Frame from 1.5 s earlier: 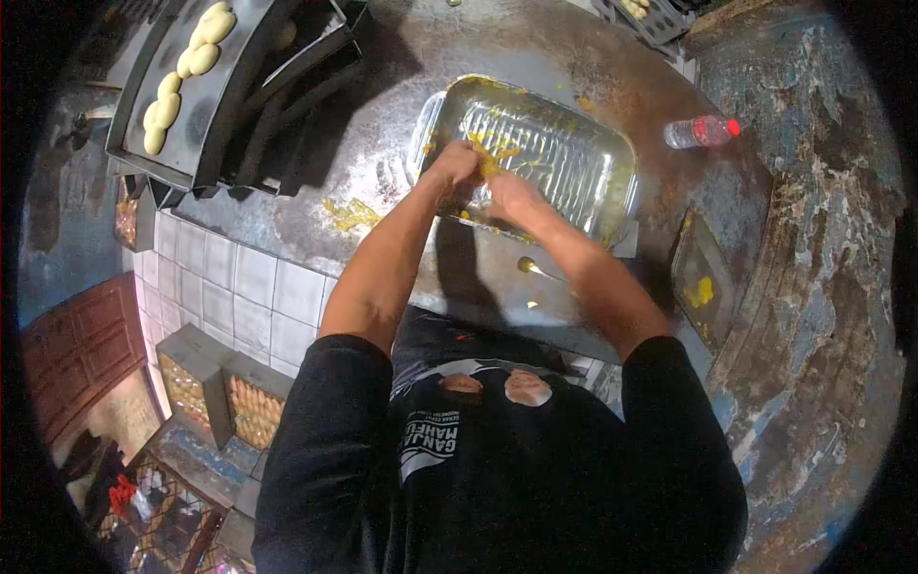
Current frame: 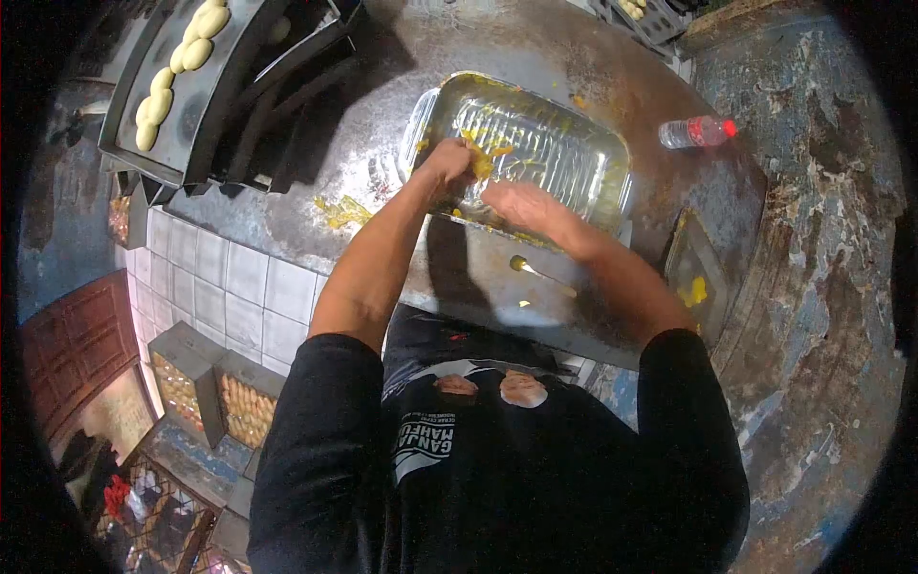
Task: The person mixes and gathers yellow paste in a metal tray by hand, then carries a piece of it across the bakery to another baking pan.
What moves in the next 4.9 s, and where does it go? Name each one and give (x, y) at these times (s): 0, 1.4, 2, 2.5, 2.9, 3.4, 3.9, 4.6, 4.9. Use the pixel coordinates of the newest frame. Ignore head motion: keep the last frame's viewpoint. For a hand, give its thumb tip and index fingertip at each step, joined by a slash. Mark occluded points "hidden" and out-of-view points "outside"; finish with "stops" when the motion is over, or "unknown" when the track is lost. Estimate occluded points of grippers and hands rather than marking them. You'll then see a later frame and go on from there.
right hand: (500, 206)/(493, 199) (503, 213)/(491, 206) (498, 214)/(487, 210) (499, 200)/(491, 193) (488, 211)/(484, 208) (497, 203)/(491, 197) (485, 208)/(478, 205) (492, 202)/(485, 196) (480, 209)/(473, 201)

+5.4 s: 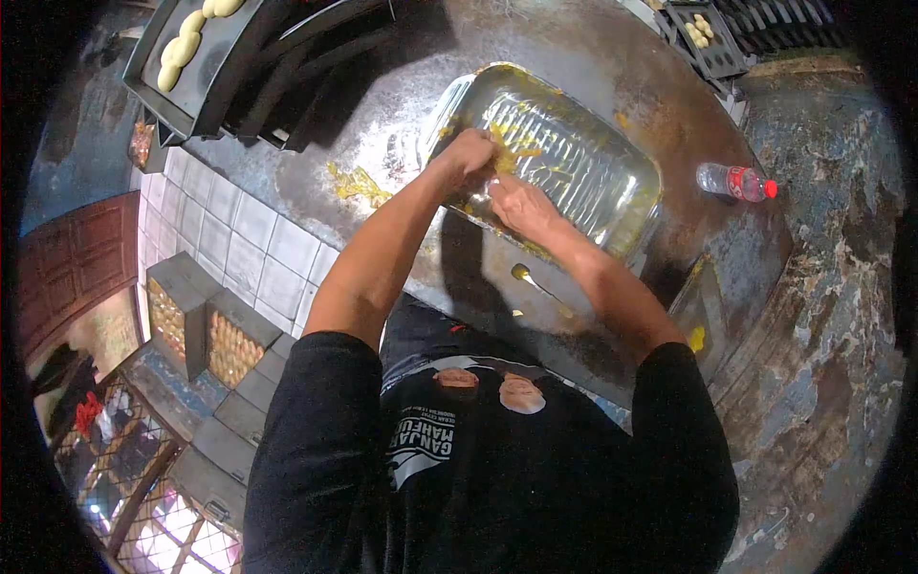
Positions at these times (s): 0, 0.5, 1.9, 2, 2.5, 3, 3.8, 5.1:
clear plastic bag with yellow paste: (503, 164) (504, 163) (506, 159) (506, 160) (505, 159) (509, 170) (524, 164) (538, 154)
left hand: (500, 154)/(502, 157) (499, 150)/(503, 153) (499, 151)/(498, 157) (498, 150)/(499, 155) (494, 151)/(496, 156) (500, 150)/(504, 155) (506, 141)/(514, 144) (512, 179)/(505, 139)
right hand: (500, 201)/(498, 196) (508, 195)/(508, 193) (481, 198)/(479, 195) (479, 198)/(479, 198) (488, 187)/(489, 190) (529, 186)/(530, 190) (552, 166)/(549, 172) (556, 157)/(549, 155)

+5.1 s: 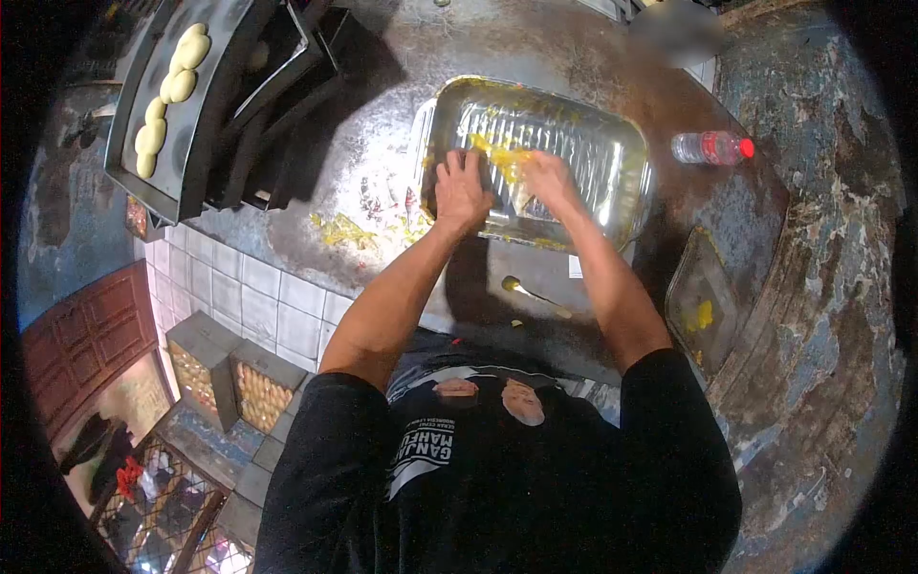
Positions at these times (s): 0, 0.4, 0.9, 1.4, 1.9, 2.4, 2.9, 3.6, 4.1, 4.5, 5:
ribbed metal tray: (534, 162) (534, 162) (534, 162) (534, 162) (534, 162) (534, 162) (534, 162) (534, 162) (504, 150) stops
clear plastic bag with yellow paste: (508, 164) (504, 161) (511, 159) (511, 155) (518, 155) (507, 149) (516, 155) (496, 147) (516, 155) stops
left hand: (487, 195)/(472, 157) (515, 186)/(496, 165) (509, 177)/(508, 181) (510, 167)/(510, 168) (512, 166)/(508, 168) (513, 170)/(509, 166) (512, 175)/(507, 160) (515, 182)/(505, 172) (517, 229)/(519, 217) (506, 235)/(515, 219) (508, 238)/(517, 220)
right hand: (526, 163)/(520, 162) (512, 169)/(513, 166) (527, 205)/(531, 200) (538, 180)/(542, 174) (544, 159)/(549, 155) (535, 179)/(539, 175) (539, 158)/(544, 152) (515, 167)/(515, 164) (525, 155)/(525, 154) (538, 146)/(544, 154) (535, 157)/(539, 164)

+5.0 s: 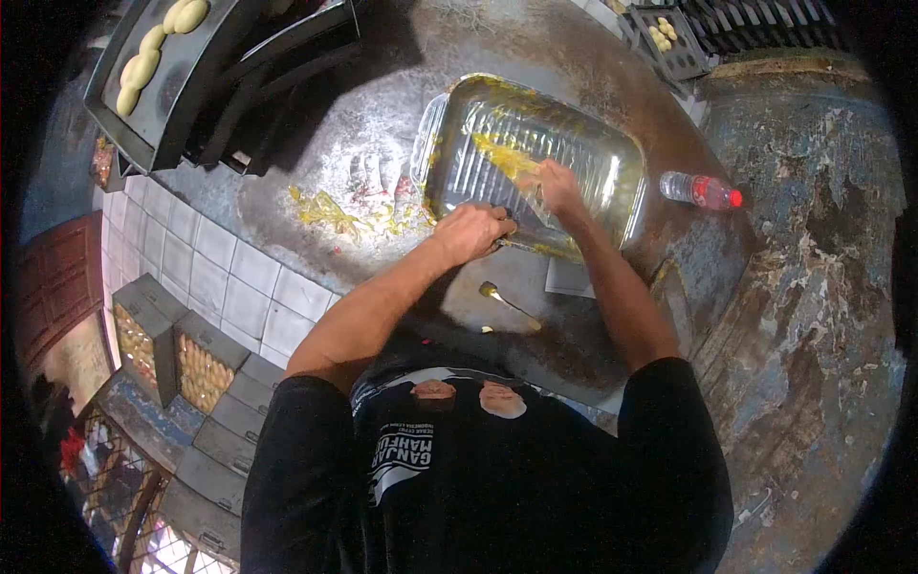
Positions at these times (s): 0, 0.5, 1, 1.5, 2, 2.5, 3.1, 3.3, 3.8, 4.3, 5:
ribbed metal tray: (532, 166) (532, 166) (531, 168) (531, 167) (530, 168) (531, 170) (531, 171) (530, 170) (532, 172) (537, 180) (540, 185)
clear plastic bag with yellow paste: (516, 166) (508, 161) (520, 168) (482, 143) (504, 160) (529, 171) (510, 164) (546, 166) (531, 179) (551, 193) (556, 194)
right hand: (535, 169)/(535, 177) (519, 184)/(525, 181) (548, 172)/(548, 180) (492, 155)/(496, 150) (509, 139)/(512, 144) (555, 160)/(550, 169) (514, 172)/(516, 140) (512, 180)/(511, 168) (533, 169)/(541, 167) (573, 188)/(576, 191) (576, 189)/(574, 171)

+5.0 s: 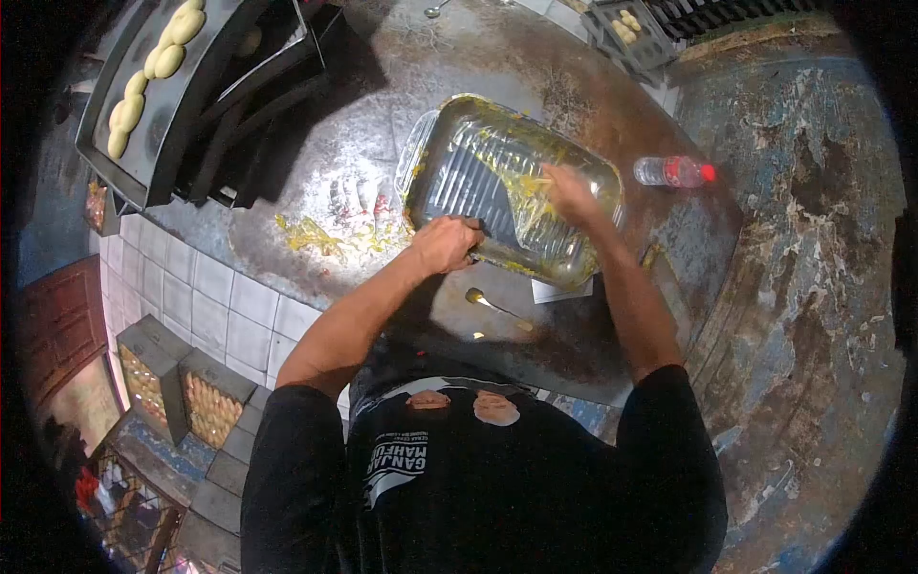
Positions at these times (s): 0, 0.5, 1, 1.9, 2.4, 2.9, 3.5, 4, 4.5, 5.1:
clear plastic bag with yellow paste: (529, 195) (544, 197) (533, 204) (530, 200) (548, 209) (530, 203) (543, 210) (538, 215) (532, 220) (522, 195)
right hand: (547, 187)/(544, 171) (510, 190)/(512, 190) (532, 185)/(536, 187) (523, 205)/(528, 200) (565, 200)/(566, 198) (524, 214)/(541, 204) (560, 206)/(561, 202) (546, 226)/(546, 220) (539, 229)/(542, 227) (523, 201)/(527, 185)

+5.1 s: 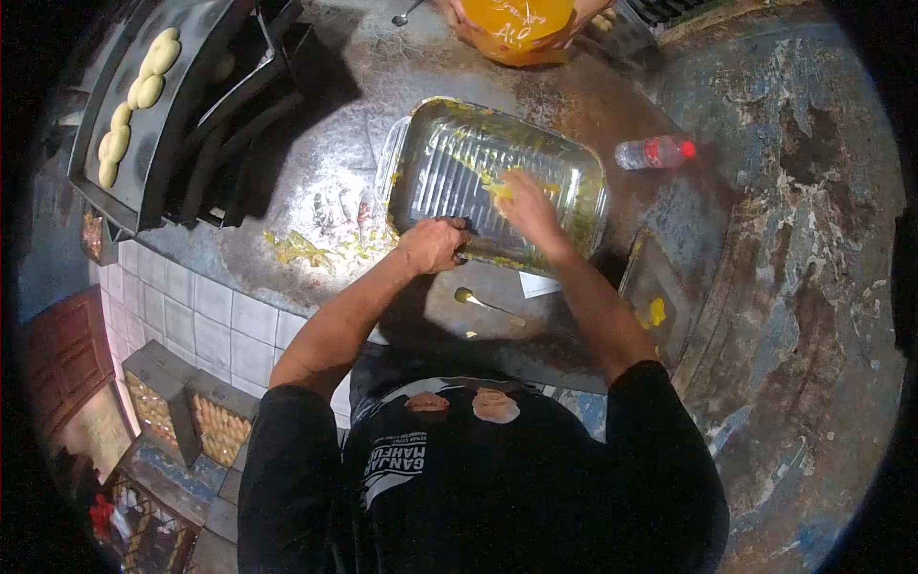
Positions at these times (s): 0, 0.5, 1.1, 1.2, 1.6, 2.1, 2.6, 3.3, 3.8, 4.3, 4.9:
clear plastic bag with yellow paste: (501, 191) (522, 189) (482, 162) (487, 164) (523, 184) (561, 201) (562, 214) (528, 203) (580, 201) (603, 264) (540, 417)
left hand: (455, 262)/(466, 240) (455, 261)/(467, 242) (453, 260)/(464, 240) (452, 262)/(465, 241) (450, 259)/(455, 246) (453, 262)/(461, 243) (457, 260)/(467, 241) (456, 258)/(462, 243) (454, 261)/(468, 242) (466, 277)/(465, 247) (496, 378)/(509, 358)
right hand: (502, 196)/(505, 180) (533, 171)/(532, 169) (485, 168)/(485, 170) (491, 167)/(491, 168) (534, 162)/(537, 161) (598, 186)/(602, 185) (566, 208)/(567, 194) (531, 212)/(532, 212) (582, 185)/(584, 183) (606, 261)/(603, 247) (543, 425)/(542, 413)

